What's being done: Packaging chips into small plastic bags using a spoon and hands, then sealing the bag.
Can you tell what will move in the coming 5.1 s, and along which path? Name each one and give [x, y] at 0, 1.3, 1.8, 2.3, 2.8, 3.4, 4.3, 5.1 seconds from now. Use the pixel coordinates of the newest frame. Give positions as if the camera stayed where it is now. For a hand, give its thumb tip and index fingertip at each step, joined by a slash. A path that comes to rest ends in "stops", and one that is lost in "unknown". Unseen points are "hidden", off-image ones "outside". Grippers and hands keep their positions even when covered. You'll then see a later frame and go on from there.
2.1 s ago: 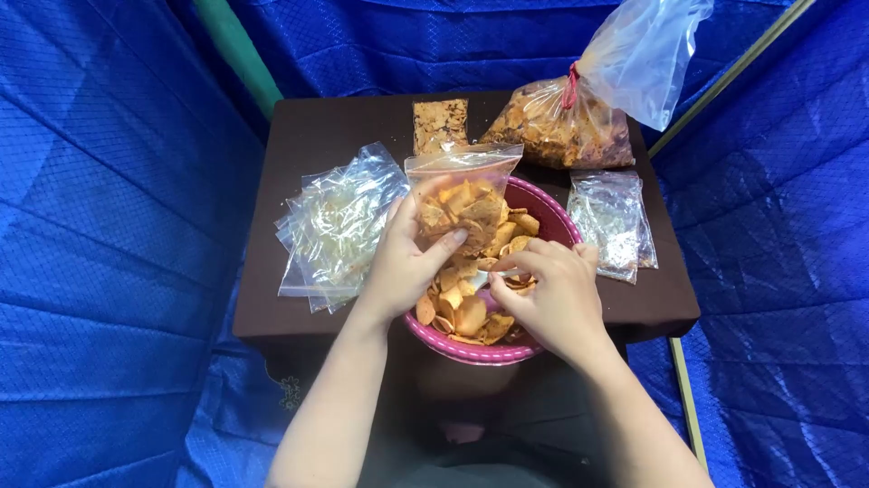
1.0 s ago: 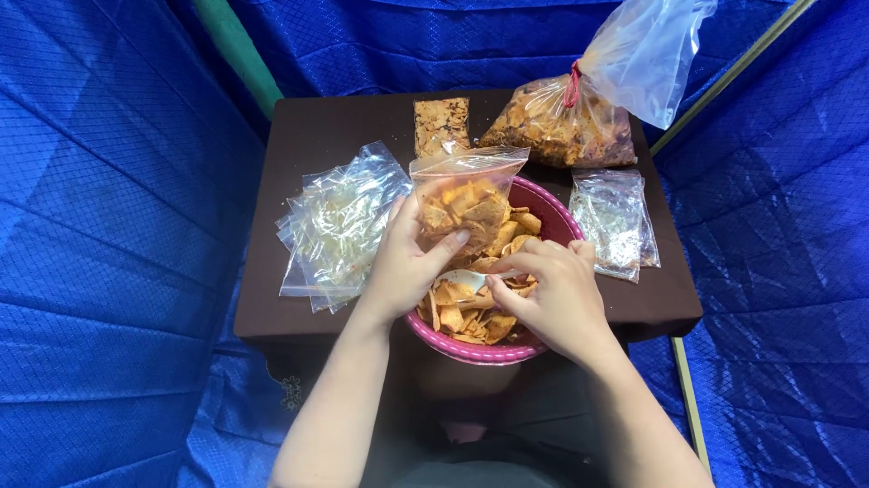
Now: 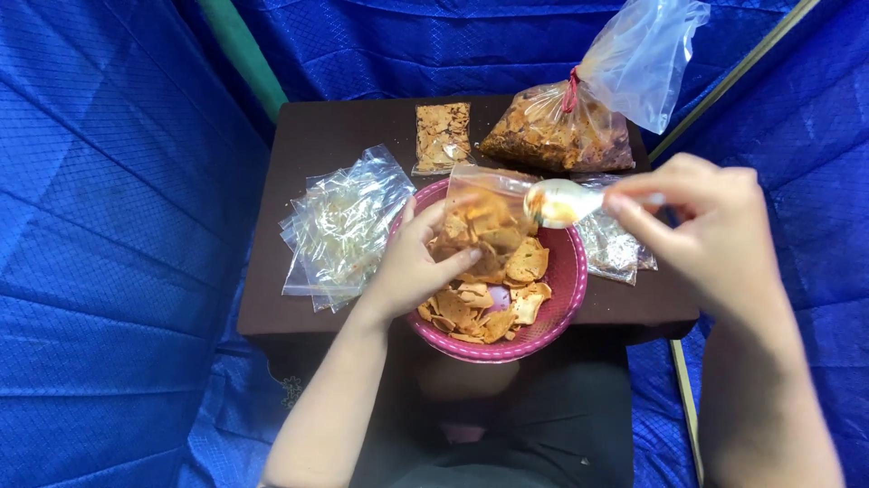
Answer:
small clear zip bag of chips: [486, 220] [496, 231] [494, 234] [441, 186] [447, 185] [451, 186] stops
white plastic spoon: [587, 202] [530, 204] [527, 206] [573, 237] [496, 283] [476, 276] [482, 269] [483, 291]
left hand: [477, 252]/[473, 197] [485, 265]/[489, 226] [487, 266]/[487, 222] [449, 223]/[439, 187] [454, 215]/[438, 184] [457, 216]/[436, 186] [462, 226]/[446, 191] [459, 226]/[439, 191]
right hand: [608, 198]/[607, 198] [555, 201]/[532, 191] [546, 205]/[532, 199] [594, 244]/[599, 236] [518, 290]/[508, 299] [481, 281]/[477, 292] [499, 273]/[492, 269] [486, 291]/[492, 289]

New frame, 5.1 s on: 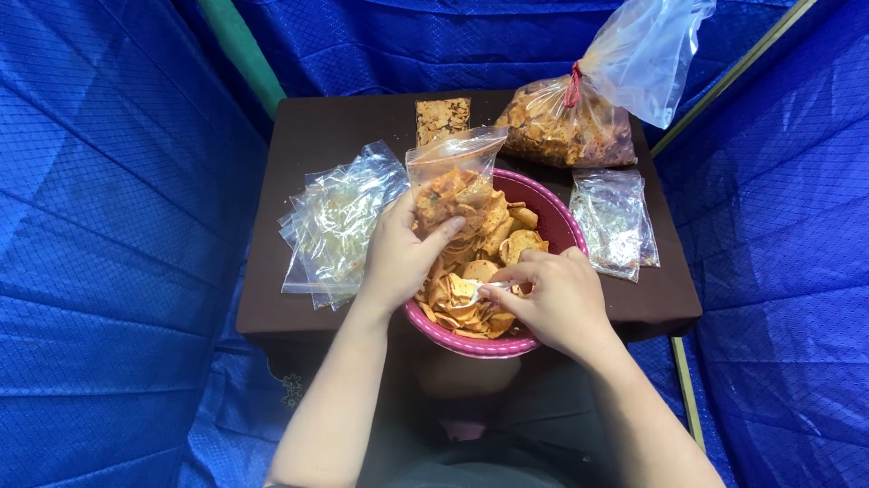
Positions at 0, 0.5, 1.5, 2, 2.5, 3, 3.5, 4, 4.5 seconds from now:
small clear zip bag of chips: [454, 187] [453, 189] [492, 214] [493, 220] [489, 216] stops
white plastic spoon: [485, 287] [478, 281] [571, 160] [540, 166] [506, 179] [521, 178] [549, 171] [511, 180] [519, 186]
left hand: [461, 222]/[440, 187] [465, 224]/[441, 185] [477, 255]/[477, 198] [474, 261]/[481, 201] [475, 259]/[477, 213] [476, 255]/[473, 201] stops
right hand: [488, 287]/[494, 285] [489, 285]/[493, 280] [588, 163]/[600, 153] [555, 167]/[562, 157] [517, 182]/[513, 172] [539, 178]/[534, 175] [569, 172]/[567, 168] [525, 175]/[517, 167] [535, 183]/[530, 170]

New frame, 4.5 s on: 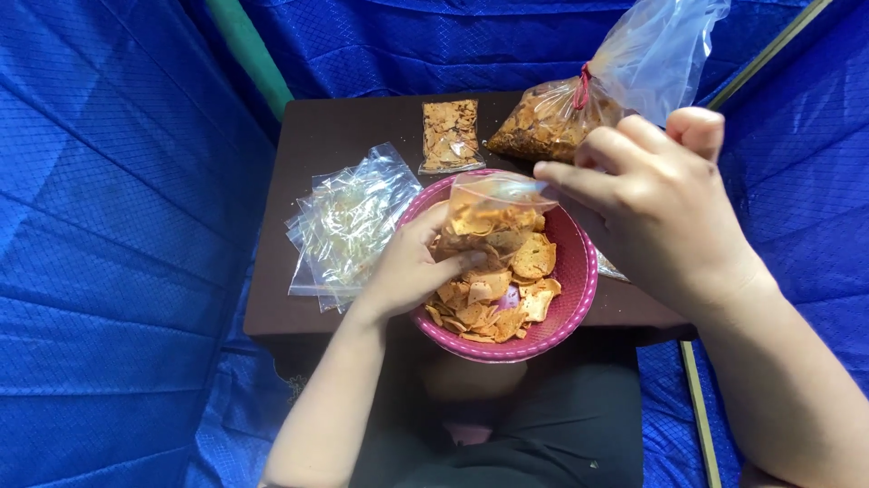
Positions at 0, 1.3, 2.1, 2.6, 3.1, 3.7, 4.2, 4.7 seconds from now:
small clear zip bag of chips: [494, 221] [483, 204] [479, 201] [479, 200] [466, 185] [465, 197] [461, 201] [461, 192]
white plastic spoon: [530, 188] hidden hidden hidden [500, 281] [486, 281] [483, 295] [503, 298]
left hand: [488, 258]/[485, 203] [475, 240]/[455, 164] [469, 239]/[451, 171] [469, 236]/[453, 173] [481, 223]/[457, 179] [471, 231]/[451, 192] [471, 233]/[449, 179] [465, 231]/[451, 184]
right hand: [546, 186]/[541, 173] [540, 299]/[541, 305] [493, 282]/[489, 290] [504, 291]/[489, 290] [506, 286]/[496, 279] [508, 288]/[503, 281] [500, 302]/[500, 293] [520, 298]/[516, 295]

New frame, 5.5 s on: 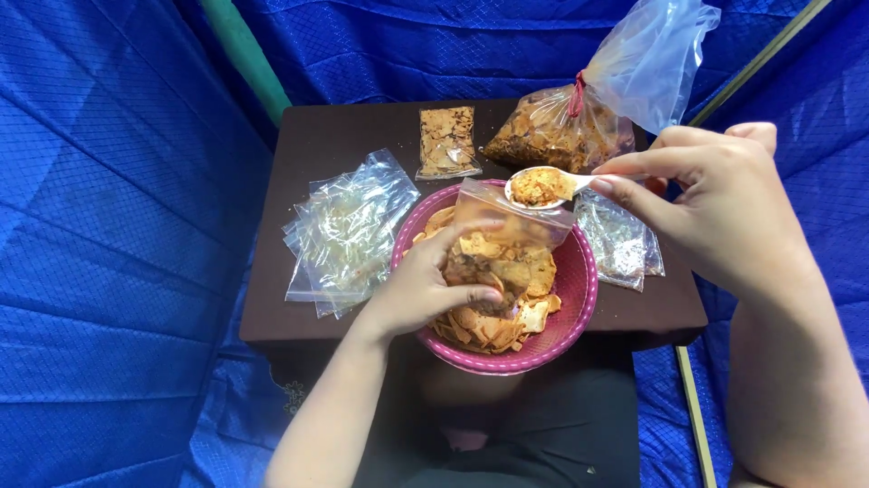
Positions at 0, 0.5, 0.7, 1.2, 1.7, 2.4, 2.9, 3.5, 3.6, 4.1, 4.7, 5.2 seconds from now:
small clear zip bag of chips: [505, 239] [507, 241] [505, 243] [502, 241] [501, 240] [493, 235] [494, 236] [496, 239] [496, 239] [495, 238] [456, 189] [443, 187]
white plastic spoon: [568, 184] [548, 201] [536, 205] [532, 208] [547, 200] [546, 188] [570, 165] [564, 173] [567, 173] [544, 206] [537, 301] [506, 266]
left hand: [497, 297]/[499, 225] [497, 298]/[491, 218] [499, 298]/[493, 220] [502, 292]/[497, 220] [500, 290]/[491, 218] [499, 278]/[487, 217] [497, 275]/[481, 216] [500, 278]/[490, 218] [500, 277]/[490, 217] [501, 277]/[492, 220] [481, 220]/[449, 186] [474, 212]/[433, 182]
right hand: [597, 185]/[594, 175] [564, 203]/[568, 196] [552, 210]/[551, 197] [549, 214]/[539, 205] [563, 205]/[563, 194] [571, 185]/[569, 180] [612, 161]/[614, 144] [611, 169]/[609, 165] [616, 169]/[614, 165] [580, 197]/[572, 196] [567, 304]/[569, 311] [529, 272]/[526, 272]

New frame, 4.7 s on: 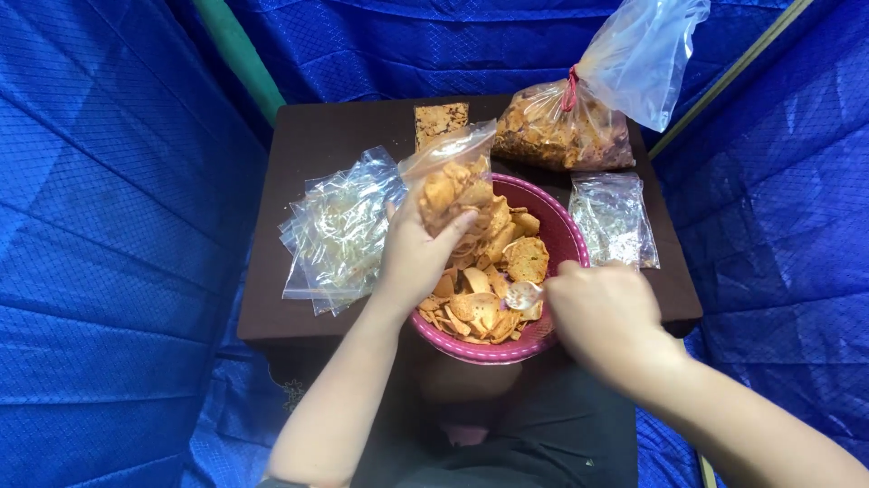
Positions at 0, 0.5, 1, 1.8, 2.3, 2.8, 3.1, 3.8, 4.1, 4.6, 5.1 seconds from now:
small clear zip bag of chips: [452, 184] [440, 182] [443, 184] [444, 185] [445, 186] [443, 190] [454, 197] [478, 222] [498, 237] stops
white plastic spoon: [535, 294] [505, 260] [502, 269] [495, 286] [484, 275] [473, 287] [478, 293] [562, 217] [555, 174] [558, 179] [539, 188]
left hand: [477, 215]/[445, 182] [469, 207]/[430, 177] [468, 211]/[430, 181] [473, 215]/[435, 183] [473, 219]/[440, 184] [472, 218]/[437, 179] [478, 230]/[445, 185] [483, 243]/[467, 200] [499, 258]/[495, 210] [500, 263]/[501, 213] [502, 265]/[497, 214]
right hand: [565, 297]/[568, 304] [528, 267]/[525, 266] [501, 284]/[495, 293] [507, 293]/[498, 290] [518, 287]/[501, 277] [510, 292]/[498, 284] [511, 291]/[500, 287] [610, 223]/[591, 212] [609, 178]/[586, 166] [609, 180]/[587, 170] [582, 191]/[560, 180]

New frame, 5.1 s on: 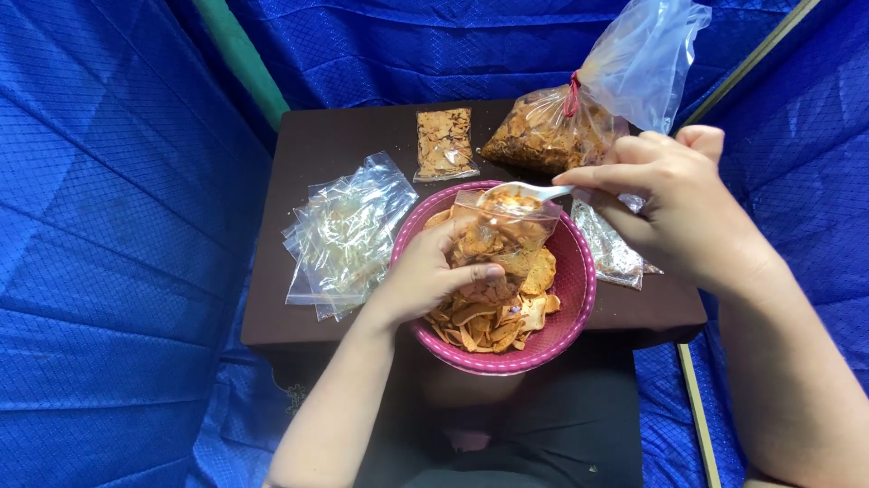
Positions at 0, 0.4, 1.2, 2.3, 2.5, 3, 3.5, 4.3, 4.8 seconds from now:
small clear zip bag of chips: [498, 241] [494, 240] [494, 240] [481, 236] [472, 242] [448, 208] [460, 202] [453, 200] [450, 199]
white plastic spoon: [539, 194] [519, 202] [525, 201] [489, 216] [470, 214] [582, 222] [507, 280] [491, 280] [486, 285]
left hand: [502, 271]/[498, 219] [501, 264]/[495, 223] [503, 264]/[499, 224] [487, 252]/[487, 214] [492, 290]/[477, 224] [463, 239]/[447, 206] [477, 226]/[451, 193] [468, 215]/[429, 185] [469, 218]/[428, 183]
right hand: [582, 197]/[560, 186] [555, 203]/[531, 192] [557, 191]/[536, 186] [491, 206]/[531, 194] [479, 205]/[515, 189] [608, 225]/[624, 220] [514, 284]/[518, 283] [502, 285]/[496, 283] [497, 288]/[489, 284]

